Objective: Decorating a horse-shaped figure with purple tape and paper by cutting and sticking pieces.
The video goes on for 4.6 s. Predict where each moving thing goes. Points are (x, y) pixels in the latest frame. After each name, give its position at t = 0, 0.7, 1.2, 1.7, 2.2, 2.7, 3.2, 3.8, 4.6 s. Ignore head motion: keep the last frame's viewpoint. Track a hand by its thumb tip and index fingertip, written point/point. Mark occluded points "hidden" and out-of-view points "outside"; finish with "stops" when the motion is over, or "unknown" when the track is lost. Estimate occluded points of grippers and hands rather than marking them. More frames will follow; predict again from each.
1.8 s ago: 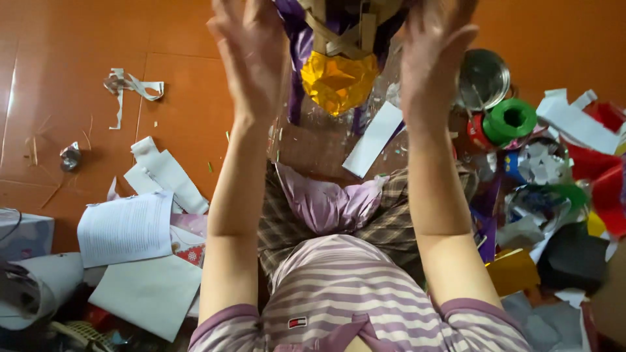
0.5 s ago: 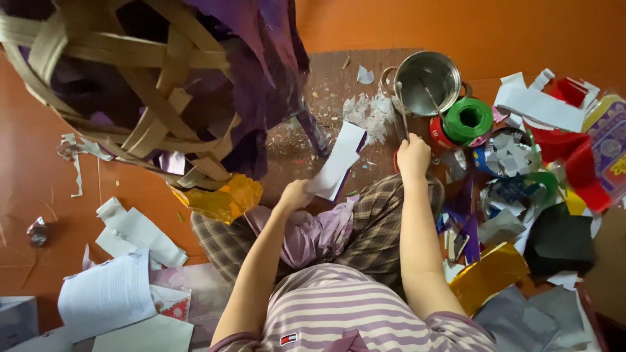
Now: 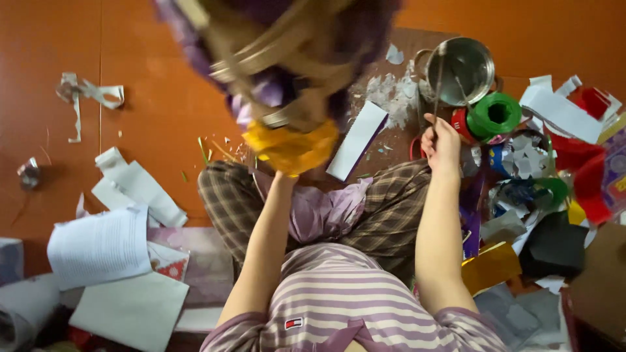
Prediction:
purple paper strip with white back: (310, 146) (296, 138) (297, 134) (291, 133) (301, 167) (303, 172) (300, 159) (313, 145) outside
thin glue applicator stick: (437, 90) (270, 126) (302, 175) hidden hidden hidden (417, 129) (417, 166) (417, 166)
left hand: (300, 163)/(293, 158) (298, 159)/(295, 160) (291, 158)/(296, 156) (291, 150)/(295, 152) (294, 152)/(301, 150) (298, 154)/(300, 155) (292, 168)/(293, 149) (298, 156)/(304, 146) outside
right hand: (436, 122)/(425, 119) (308, 145)/(295, 132) (338, 204)/(329, 193) (334, 202)/(327, 187) (320, 169)/(315, 154) (310, 168)/(308, 156) (418, 158)/(421, 148) (320, 154)/(313, 155) outside

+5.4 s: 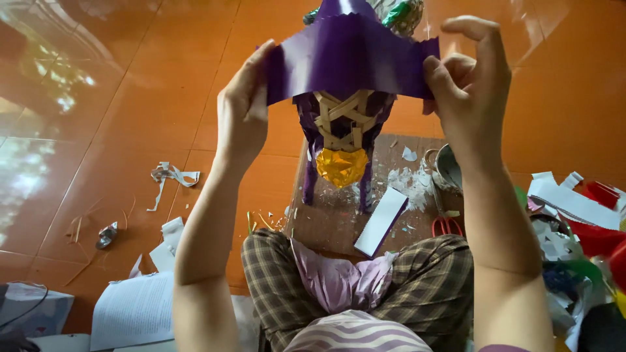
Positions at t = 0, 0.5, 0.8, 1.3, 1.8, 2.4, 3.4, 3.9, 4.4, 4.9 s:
purple paper strip with white back: (347, 59) (343, 53) (340, 53) (343, 58) (333, 66) (322, 76) stops
purple paper strip with white back: hidden hidden hidden hidden hidden (381, 227) (343, 222) (326, 220) (324, 213) (327, 212)
thin glue applicator stick: (437, 198) (437, 198) hidden hidden hidden hidden (452, 205) (333, 213) (335, 254) (356, 244)
left hand: (264, 87)/(268, 44) (264, 82)/(265, 48) (274, 92)/(275, 50) (300, 102)/(299, 71) (280, 144)/(281, 125) (368, 253)/(352, 240) (328, 244)/(325, 240) (328, 246)/(324, 242) (323, 234)/(326, 235) (325, 229)/(327, 232)
right hand: (429, 65)/(442, 35) (426, 66)/(410, 49) (410, 69)/(400, 56) (396, 98)/(384, 69) (416, 138)/(393, 107) (465, 202)/(463, 201) (452, 214)/(443, 210) (351, 230)/(340, 222) (359, 273)/(348, 265) (377, 275)/(370, 260)

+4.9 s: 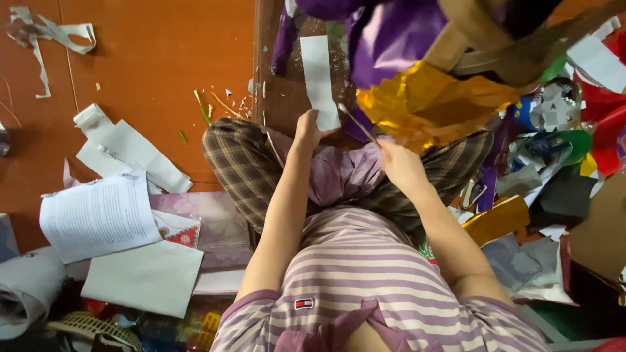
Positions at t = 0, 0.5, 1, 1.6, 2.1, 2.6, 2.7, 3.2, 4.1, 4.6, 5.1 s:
purple paper strip with white back: (318, 83) (325, 119) (325, 125) (341, 120) (367, 111) (504, 52) (498, 57) outside outside outside outside
thin glue applicator stick: (359, 125) hidden hidden (478, 46) (500, 105) stops
left hand: (318, 106)/(318, 108) (326, 110)/(322, 114) (313, 129)/(322, 116) (316, 104)/(319, 95) (370, 128)/(370, 117) (294, 146)/(282, 157) unknown
right hand: (383, 160)/(375, 143) (344, 112)/(340, 101) (329, 98)/(330, 96) (472, 86)/(480, 73) (389, 114)/(386, 118) outside unknown

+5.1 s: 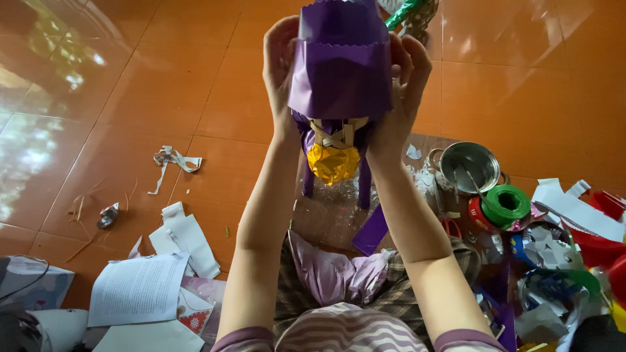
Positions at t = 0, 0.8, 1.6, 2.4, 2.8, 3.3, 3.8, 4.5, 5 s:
purple paper strip with white back: (341, 80) (359, 74) (247, 164) stops
purple paper strip with white back: hidden hidden hidden (370, 226) (364, 236) (363, 263) (363, 258) (399, 218) (408, 218)
stack of purple and white paper strips: (372, 230) (372, 230) (372, 230) (372, 230) (397, 208) hidden hidden (397, 231) (397, 231)
thin glue applicator stick: (432, 197) (432, 197) (432, 197) (432, 197) (432, 197) (432, 197) (432, 197) (475, 177) (503, 163)
left hand: (303, 45)/(301, 20) (286, 86)/(300, 74) unknown
right hand: (379, 69)/(397, 40) (418, 99)/(395, 71) (396, 171)/(404, 155) (363, 254)/(358, 244) (406, 201)/(409, 190) (408, 220)/(408, 215) (364, 272)/(366, 270) (440, 191)/(454, 179) (474, 206)/(475, 198)

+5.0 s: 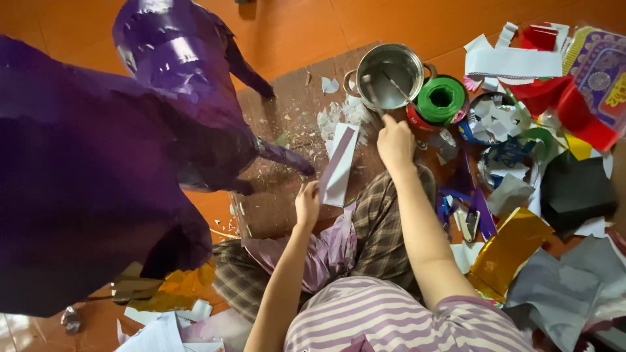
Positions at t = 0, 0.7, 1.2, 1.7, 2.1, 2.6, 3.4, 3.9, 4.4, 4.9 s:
purple paper strip with white back: (335, 164) (293, 210) (282, 192) (275, 192) (277, 188) (286, 211) (293, 226) (295, 228) (292, 226) (293, 212)
thin glue applicator stick: (375, 100) (378, 101) (298, 181) (313, 218) (321, 233) hidden hidden hidden hidden hidden
left hand: (319, 192)/(320, 183) (292, 214)/(285, 210) (286, 211)/(280, 209) (280, 214)/(284, 214) (276, 211)/(279, 214) (282, 211)/(284, 211) (276, 216)/(279, 215) (285, 215)/(289, 212) (282, 212)/(285, 209) (282, 210)/(286, 202)
right hand: (385, 126)/(383, 115) (377, 151)/(365, 152) (304, 207)/(292, 200) (319, 244)/(311, 237) (333, 259)/(325, 251) (285, 212)/(280, 205) (290, 207)/(293, 204) (338, 259)/(330, 252) (315, 211)/(312, 208) (348, 209)/(341, 202)

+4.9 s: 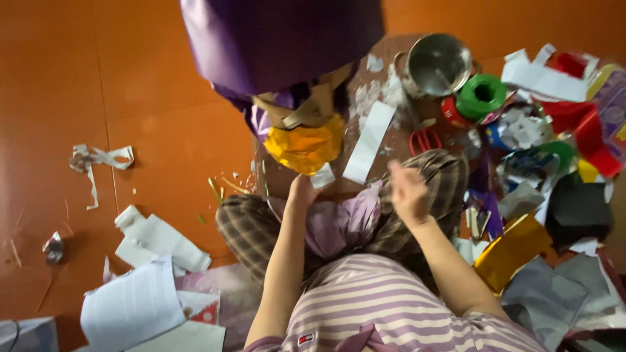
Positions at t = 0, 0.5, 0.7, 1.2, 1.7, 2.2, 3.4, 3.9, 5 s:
purple paper strip with white back: (322, 176) (325, 159) (319, 157) (312, 165) (266, 119) (254, 164) (261, 89) (270, 107) (270, 107)
thin glue applicator stick: hidden (412, 118) (412, 118) hidden hidden hidden hidden hidden (420, 92)
left hand: (314, 169)/(318, 164) (309, 161)/(322, 161) (319, 163)/(320, 161) (228, 165)/(227, 165) (132, 49)/(177, 63) (137, 18)/(198, 44) (169, 74)/(182, 15) (182, 132)/(163, 82) (353, 169)/(349, 167)
right hand: (392, 172)/(387, 163) (344, 155)/(342, 145) (337, 151)/(335, 152) (422, 78)/(414, 88) outside outside/(335, 14) (372, 87)/outside (408, 84)/(381, 23) (423, 125)/(422, 116)

